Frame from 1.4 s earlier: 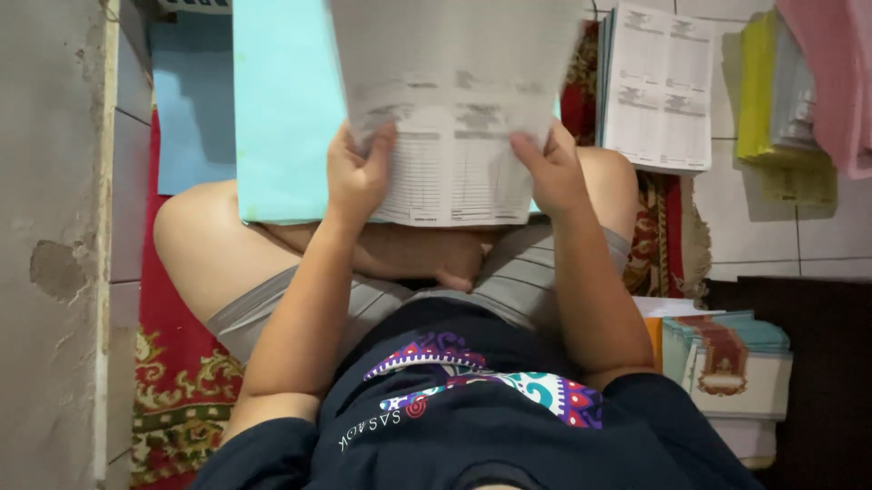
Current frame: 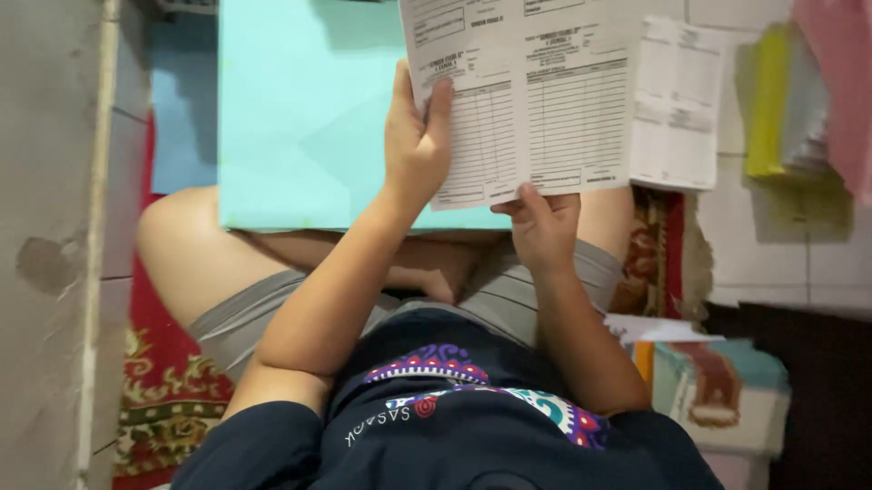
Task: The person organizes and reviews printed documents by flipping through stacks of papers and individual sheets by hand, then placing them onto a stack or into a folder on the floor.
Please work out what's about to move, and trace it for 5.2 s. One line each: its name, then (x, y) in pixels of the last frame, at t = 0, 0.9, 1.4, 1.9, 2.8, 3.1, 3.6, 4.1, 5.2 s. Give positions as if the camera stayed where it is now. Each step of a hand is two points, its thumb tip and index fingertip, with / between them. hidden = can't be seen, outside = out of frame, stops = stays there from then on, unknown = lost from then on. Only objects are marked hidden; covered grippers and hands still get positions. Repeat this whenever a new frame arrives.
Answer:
blue paper sheet: (185, 106) (185, 106) (185, 106) (185, 106) (185, 106) (185, 106) (185, 106) (220, 121) (372, 92)
left hand: (445, 84)/(443, 65) (310, 24)/(331, 37) (348, 60)/(356, 71) (405, 86)/(404, 88) (623, 124)/(625, 132) (651, 108)/(648, 94) (194, 125)/(183, 119) (217, 185)/(154, 168) (291, 185)/(272, 152)

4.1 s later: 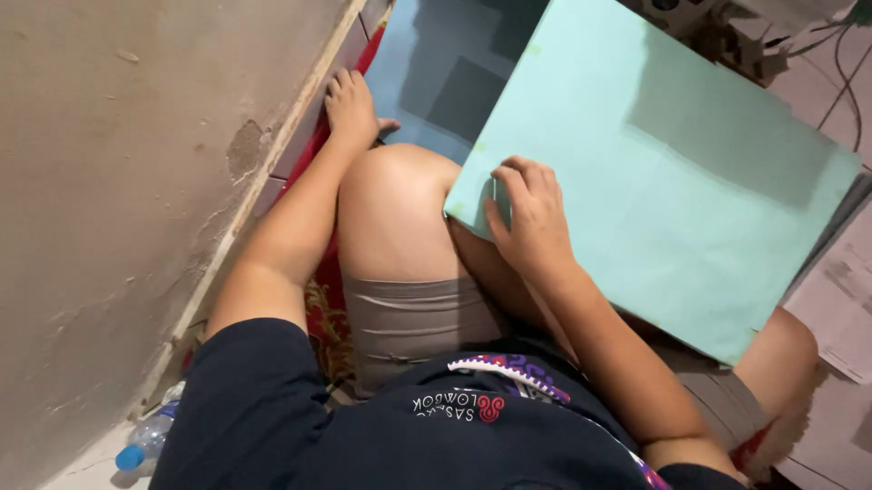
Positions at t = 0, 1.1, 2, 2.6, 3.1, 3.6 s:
blue paper sheet: (443, 71) (761, 207) (865, 313) (871, 329) stops
left hand: (400, 127)/(357, 84) (594, 240)/(613, 209) (776, 310)/(782, 311) (781, 313)/(786, 313) stops
right hand: (495, 202)/(497, 175) (654, 308)/(660, 277) (840, 332)/(819, 337) (845, 337)/(819, 317) (865, 343)/(812, 325) (867, 340)/(837, 324)

